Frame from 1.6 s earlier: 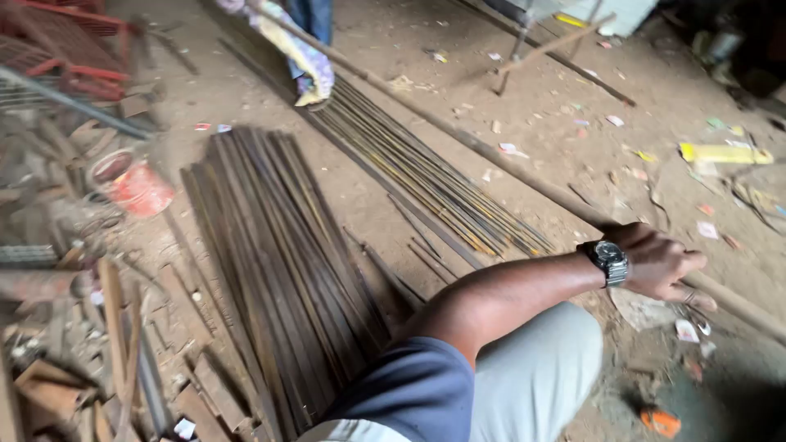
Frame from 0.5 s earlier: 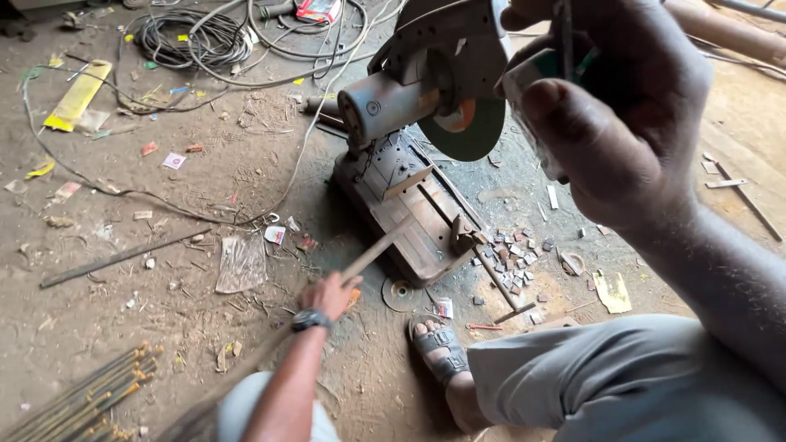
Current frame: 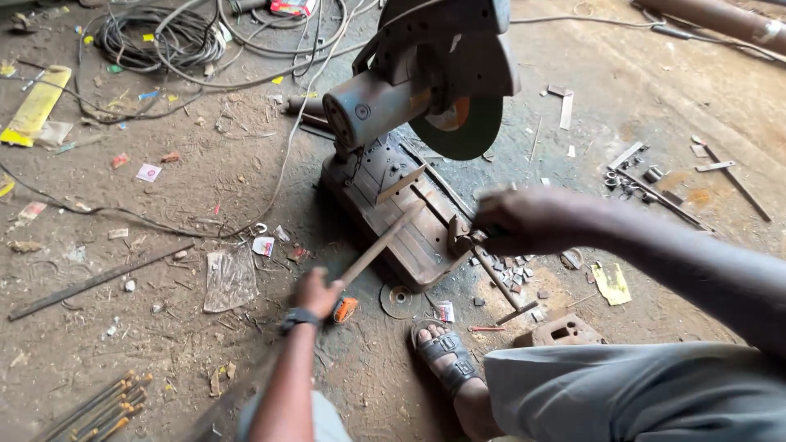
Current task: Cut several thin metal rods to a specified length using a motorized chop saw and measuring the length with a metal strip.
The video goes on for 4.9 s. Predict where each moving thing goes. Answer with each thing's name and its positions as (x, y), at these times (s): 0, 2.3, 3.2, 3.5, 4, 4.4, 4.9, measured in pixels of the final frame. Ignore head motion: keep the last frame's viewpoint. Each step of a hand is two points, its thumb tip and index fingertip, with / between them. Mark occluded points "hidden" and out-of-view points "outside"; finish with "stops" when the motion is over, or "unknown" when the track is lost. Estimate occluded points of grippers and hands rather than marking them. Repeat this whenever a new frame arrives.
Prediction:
long rusty flat metal strip: (307, 309) (175, 389) (217, 310) (222, 303) (261, 275) (274, 264) (282, 286)
small green and white packet: (489, 209) hidden (515, 260) (498, 283) hidden hidden hidden
left hand: (338, 283)/(324, 273) (193, 382)/(157, 382) (216, 319)/(187, 321) (214, 318)/(185, 317) (239, 293)/(210, 296) (266, 283)/(234, 262) outside
right hand: (484, 250)/(485, 235) (395, 245)/(399, 234) (502, 261)/(509, 258) (485, 290)/(496, 283) (485, 287)/(493, 286) (485, 285)/(495, 285) (482, 285)/(486, 288)

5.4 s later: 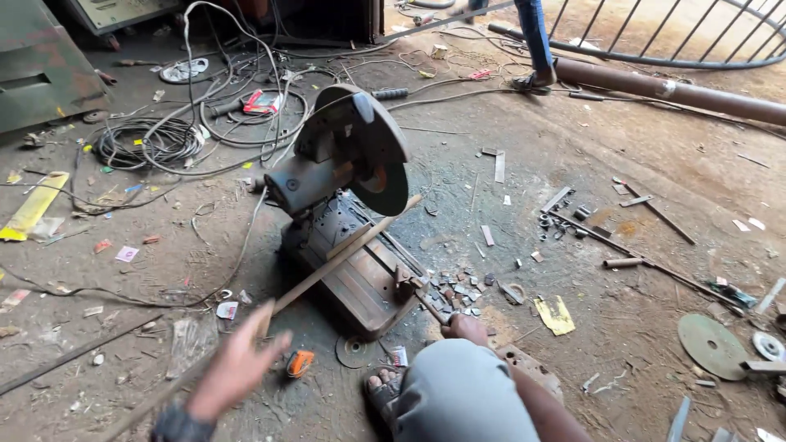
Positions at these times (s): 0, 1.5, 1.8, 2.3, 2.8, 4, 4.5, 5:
left hand: (290, 336)/(268, 301) (288, 394)/(269, 383) (288, 398)/(269, 386) (286, 400)/(269, 388) (285, 401)/(267, 388) (288, 404)/(270, 392) stops

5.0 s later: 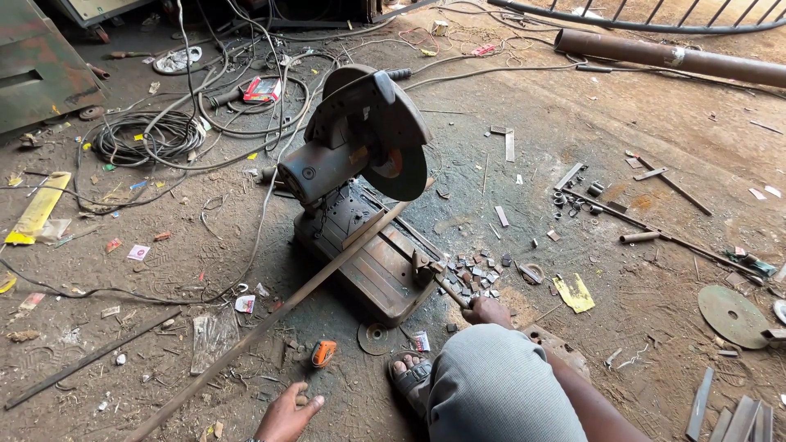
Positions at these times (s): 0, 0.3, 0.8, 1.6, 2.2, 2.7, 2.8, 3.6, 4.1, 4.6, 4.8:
dark metal pipe ring: hidden hidden hidden hidden (617, 91) (617, 91) (617, 91) (651, 183) (649, 175) (635, 180) (587, 190)
small green and white packet: hidden hidden hidden hidden hidden hidden (535, 306) (664, 322) (608, 297) (609, 290) (620, 296)
left hand: (320, 396)/(300, 386) (323, 396)/(304, 386) (322, 398)/(302, 385) (319, 402)/(300, 390) (319, 403)/(300, 391) (318, 411)/(298, 397) (316, 408)/(297, 395) (330, 385)/(310, 369) (476, 258)/(456, 225) (633, 145)/(621, 111) (548, 116)/(520, 120)
right hand: (467, 313)/(472, 313) (467, 312)/(473, 313) (467, 313)/(473, 313) (464, 313)/(471, 314) (463, 314)/(471, 315) (498, 288)/(499, 288) (541, 279)/(536, 287) (642, 299)/(654, 303) (581, 284)/(608, 296) (587, 276)/(615, 283) (600, 286)/(629, 286)

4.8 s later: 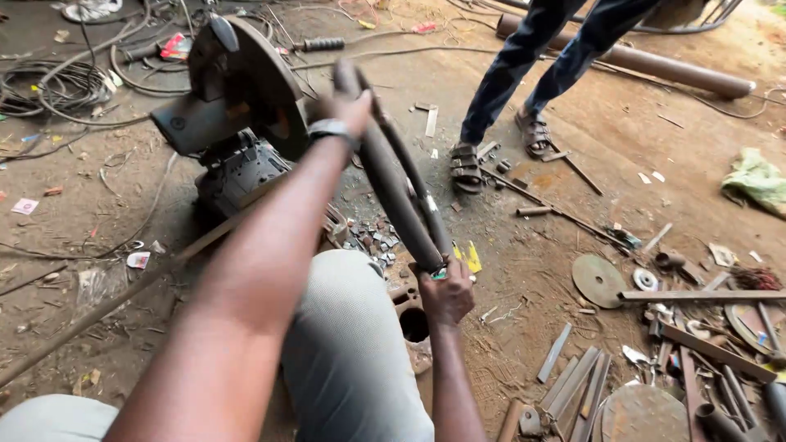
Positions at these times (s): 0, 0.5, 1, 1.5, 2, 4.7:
dark metal pipe ring: (393, 169) (365, 192) (397, 176) (444, 166) (460, 152) (491, 247)
small green and white packet: (440, 274) (441, 302) (428, 318) (424, 305) (427, 288) hidden
left hand: (372, 94)/(356, 97) (355, 179)/(338, 173) (391, 206)/(385, 167) (455, 188)/(442, 190) (474, 147)/(441, 159) (216, 284)/(226, 285)
right hand: (421, 264)/(450, 264) (416, 299)/(443, 284) (407, 304)/(435, 292) (400, 290)/(421, 298) (404, 273)/(419, 281) (295, 254)/(292, 244)

